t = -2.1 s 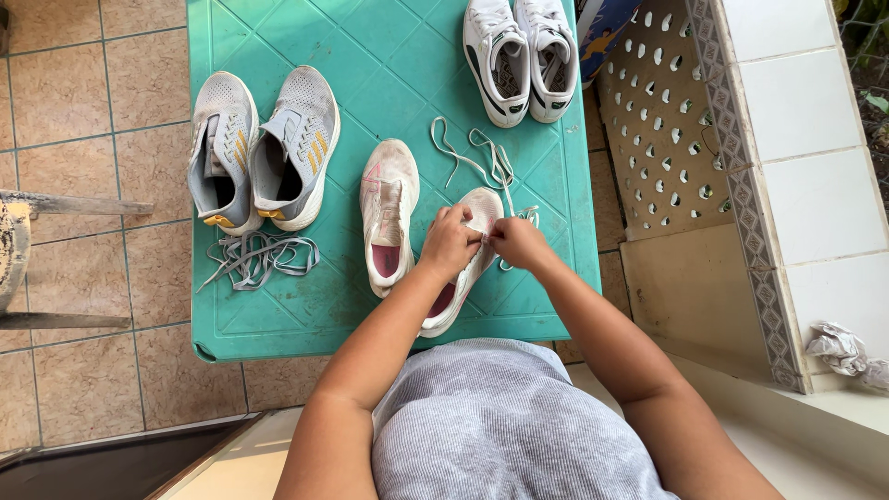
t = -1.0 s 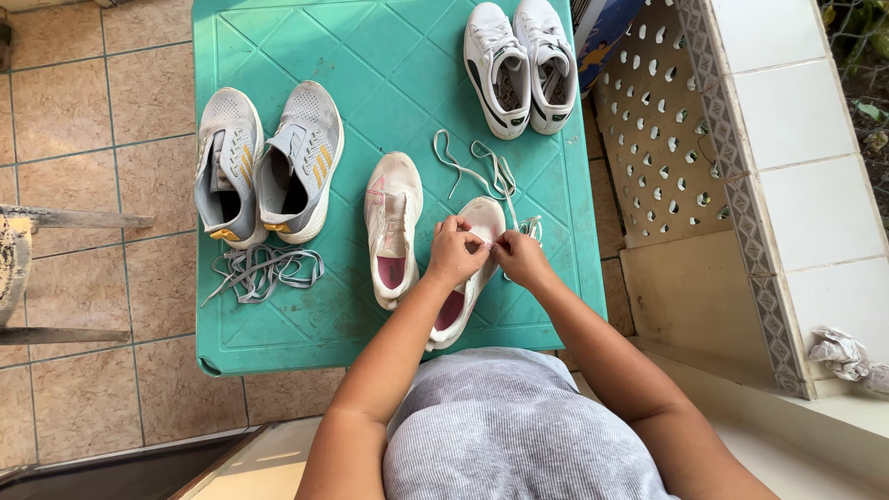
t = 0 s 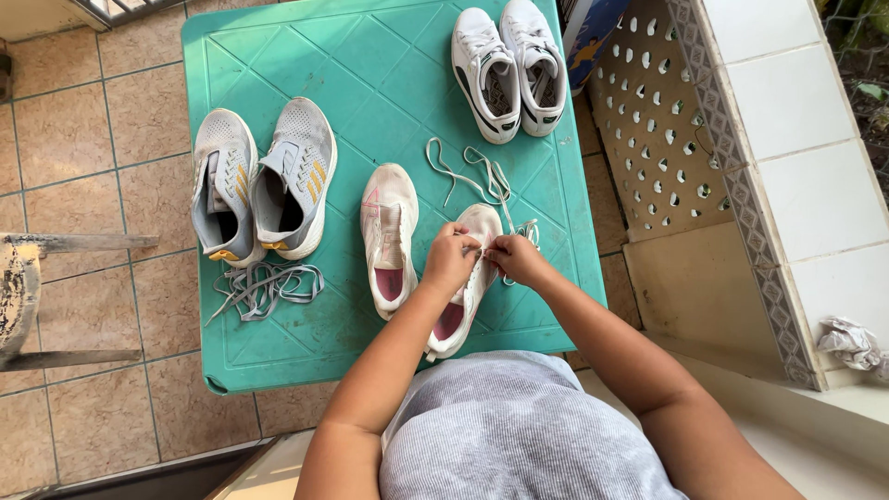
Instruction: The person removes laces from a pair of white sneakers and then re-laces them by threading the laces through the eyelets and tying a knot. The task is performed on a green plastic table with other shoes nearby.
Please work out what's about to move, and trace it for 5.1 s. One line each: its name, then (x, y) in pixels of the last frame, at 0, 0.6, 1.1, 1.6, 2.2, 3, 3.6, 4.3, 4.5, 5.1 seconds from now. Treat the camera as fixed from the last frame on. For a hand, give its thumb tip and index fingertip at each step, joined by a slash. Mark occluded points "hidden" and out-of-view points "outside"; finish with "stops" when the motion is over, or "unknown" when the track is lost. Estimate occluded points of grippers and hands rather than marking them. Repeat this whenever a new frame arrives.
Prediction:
white sneaker with pink insole: (465, 282) (464, 280) (455, 279) (452, 278) (482, 272) (481, 275) (469, 276) (469, 279) (465, 289) (465, 289)
white shoelace: (481, 182) (479, 181) (478, 181) (477, 182) (440, 239) (438, 238) (468, 229) (505, 230) (493, 246) (473, 242)
left hand: (473, 252)/(477, 246) (476, 255)/(472, 252) (461, 251)/(463, 243) (459, 253)/(453, 251) (329, 248)/(323, 246) (355, 237)/(353, 237) (464, 248)/(467, 242) (459, 229)/(454, 226) (467, 227)/(468, 221) (432, 245)/(445, 234)
right hand: (486, 255)/(488, 262) (486, 253)/(486, 255) (463, 274)/(486, 275) (454, 271)/(479, 271) (497, 251)/(510, 260) (499, 254)/(508, 259) (488, 243)/(489, 230) (622, 205)/(620, 200) (541, 223)/(534, 215) (520, 229)/(519, 227)

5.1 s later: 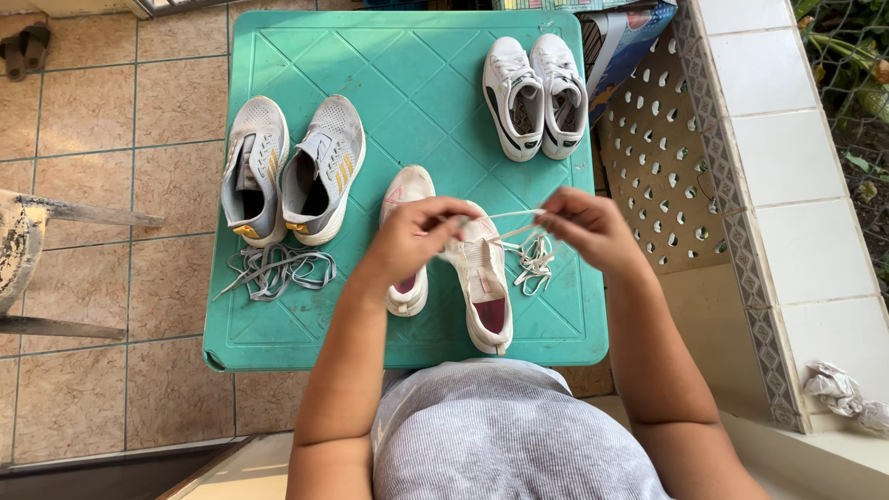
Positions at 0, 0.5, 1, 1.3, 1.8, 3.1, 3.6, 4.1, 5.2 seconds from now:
white shoelace: (500, 229) (499, 241) (493, 245) (481, 247) (465, 250) (466, 250) (487, 247) (490, 245) (478, 244)
left hand: (463, 224)/(477, 216) (470, 242)/(477, 238) (479, 266)/(489, 248) (471, 263)/(455, 245) (454, 256)/(455, 248) (457, 244)/(453, 245) (449, 231)/(447, 229) (474, 230)/(469, 230) (471, 241)/(466, 245)
right hand: (544, 224)/(543, 223) (535, 232)/(529, 217) (500, 244)/(493, 247) (488, 239)/(485, 238) (472, 250)/(478, 250) (468, 251)/(471, 247) (496, 266)/(500, 256) (495, 265)/(499, 250) (482, 252)/(486, 251)

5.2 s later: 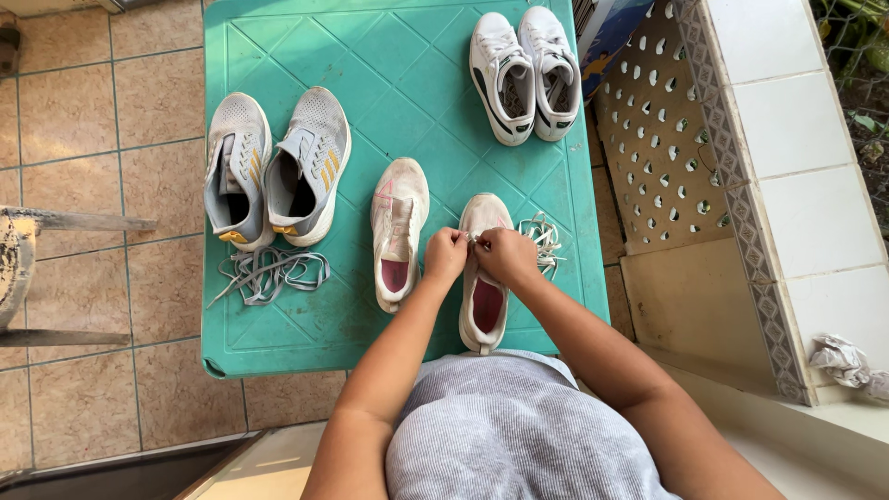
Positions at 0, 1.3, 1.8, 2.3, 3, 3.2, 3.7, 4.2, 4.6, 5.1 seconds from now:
white shoelace: (472, 239) (469, 243) (471, 241) (471, 240) (456, 223) (416, 214) (459, 241) (451, 242) (478, 241) (479, 239)
left hand: (465, 235)/(461, 240) (465, 246)/(462, 244) (468, 243)/(463, 240) (469, 246)/(466, 242) (428, 189)/(429, 199) (277, 160)/(287, 165) (465, 250)/(459, 243) (396, 234)/(394, 229) (458, 242)/(463, 233) (464, 237)/(459, 235)
right hand: (476, 248)/(480, 246) (475, 240)/(481, 241) (474, 241)/(479, 238) (475, 239)/(479, 237) (475, 245)/(481, 245) (476, 245)/(485, 245) (485, 247)/(498, 245) (509, 267)/(518, 272) (514, 244)/(520, 236) (503, 247)/(506, 239)

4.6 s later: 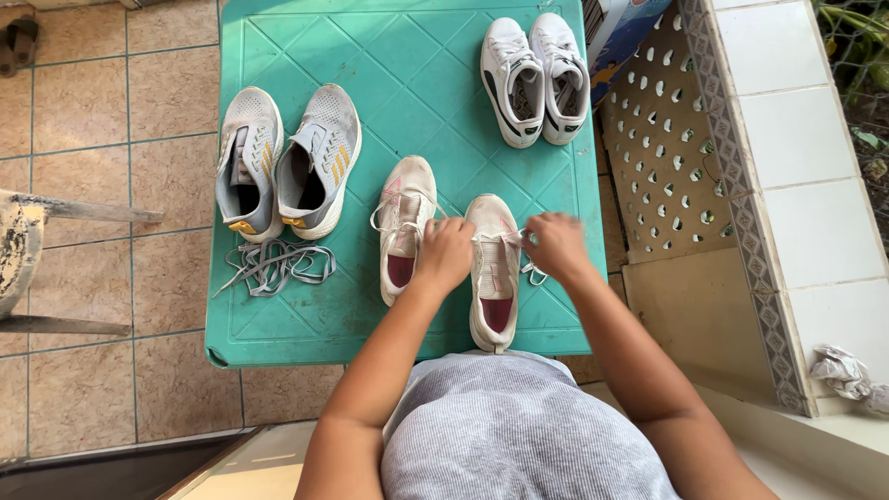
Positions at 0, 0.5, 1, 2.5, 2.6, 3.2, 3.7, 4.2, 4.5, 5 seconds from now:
white sneaker with pink insole: (493, 272) (489, 271) (490, 275) (476, 293) stops
white shoelace: (483, 239) (484, 237) (484, 240) (520, 219) (511, 216) (509, 210) (513, 205) (443, 182) (450, 134) (508, 201)
left hand: (464, 239)/(469, 230) (469, 235)/(464, 233) (472, 240)/(466, 236) (469, 162)/(476, 177) (480, 159)/(493, 160) (503, 158)/(512, 129) (511, 156)/(518, 133) (399, 119)/(395, 106) (403, 144)/(405, 133) (468, 144)/(469, 128)
right hand: (519, 244)/(526, 235) (508, 246)/(511, 238) (502, 243)/(510, 245) (578, 182)/(568, 176) (579, 178)/(571, 168) (539, 152)/(524, 143) (536, 150)/(513, 162) (598, 137)/(590, 125) (640, 99)/(636, 83) (594, 121)/(604, 106)

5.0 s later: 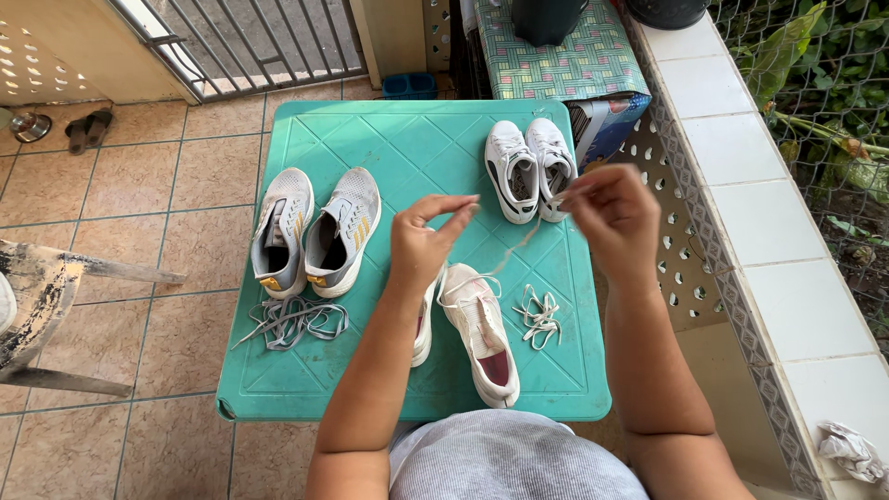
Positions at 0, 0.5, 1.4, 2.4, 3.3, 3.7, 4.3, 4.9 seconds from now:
white shoelace: (507, 257) (497, 258) (474, 246) (472, 232) (469, 236) (478, 232) (485, 228) (463, 265)
left hand: (475, 212)/(475, 200) (519, 220)/(522, 201) (486, 185)/(489, 162) (471, 148)/(473, 124) (481, 159)/(484, 138) (476, 134)/(479, 109) (516, 90)/(522, 71) (500, 169)/(502, 155)
right hand: (572, 195)/(579, 185) (535, 219)/(535, 196) (496, 247)/(488, 230) (455, 303)/(458, 295) (449, 286)/(455, 293) (483, 294)/(488, 289) (472, 310)/(485, 308) (452, 327)/(451, 319)

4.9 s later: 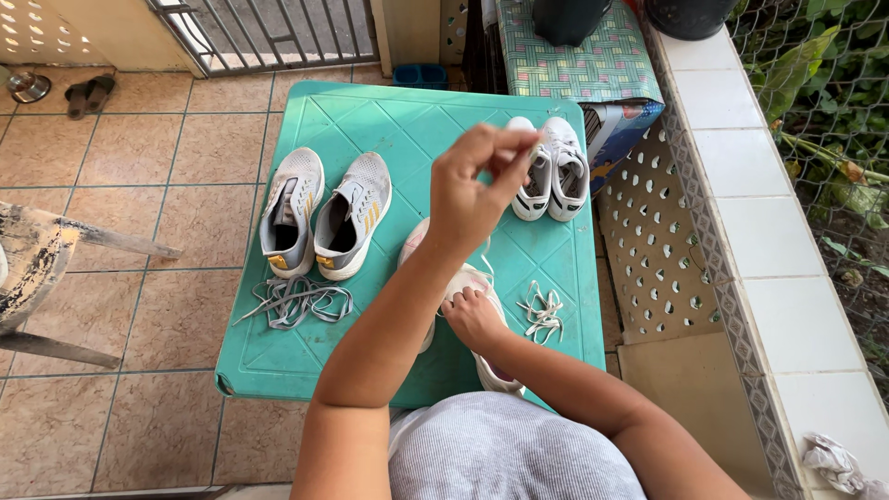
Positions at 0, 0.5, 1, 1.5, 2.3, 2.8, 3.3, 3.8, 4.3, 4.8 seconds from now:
white sneaker with pink insole: (485, 332) (489, 334) (484, 328) (491, 333) (491, 322) (497, 331) (497, 331) (493, 320) (494, 327) (493, 309)
white shoelace: (486, 250) (501, 260) (482, 203) (521, 194) (525, 179) (521, 187) (534, 193) (543, 170) (547, 167) (507, 224)
left hand: (531, 155)/(535, 142) (498, 214)/(503, 201) (491, 109)/(495, 91) outside (567, 21)/outside (572, 23)/outside (525, 172)/(512, 126) (508, 311)/(488, 266) (508, 282)/(506, 270) (495, 229)/(503, 213)
right hand: (456, 316)/(455, 308) (455, 314)/(450, 304) (470, 304)/(483, 299) (484, 276)/(475, 270) (488, 284)/(487, 284) (593, 103)/(572, 84) (592, 28)/(578, 32) (596, 13)/(588, 13) (633, 27)/(617, 25) (556, 191)/(550, 173)

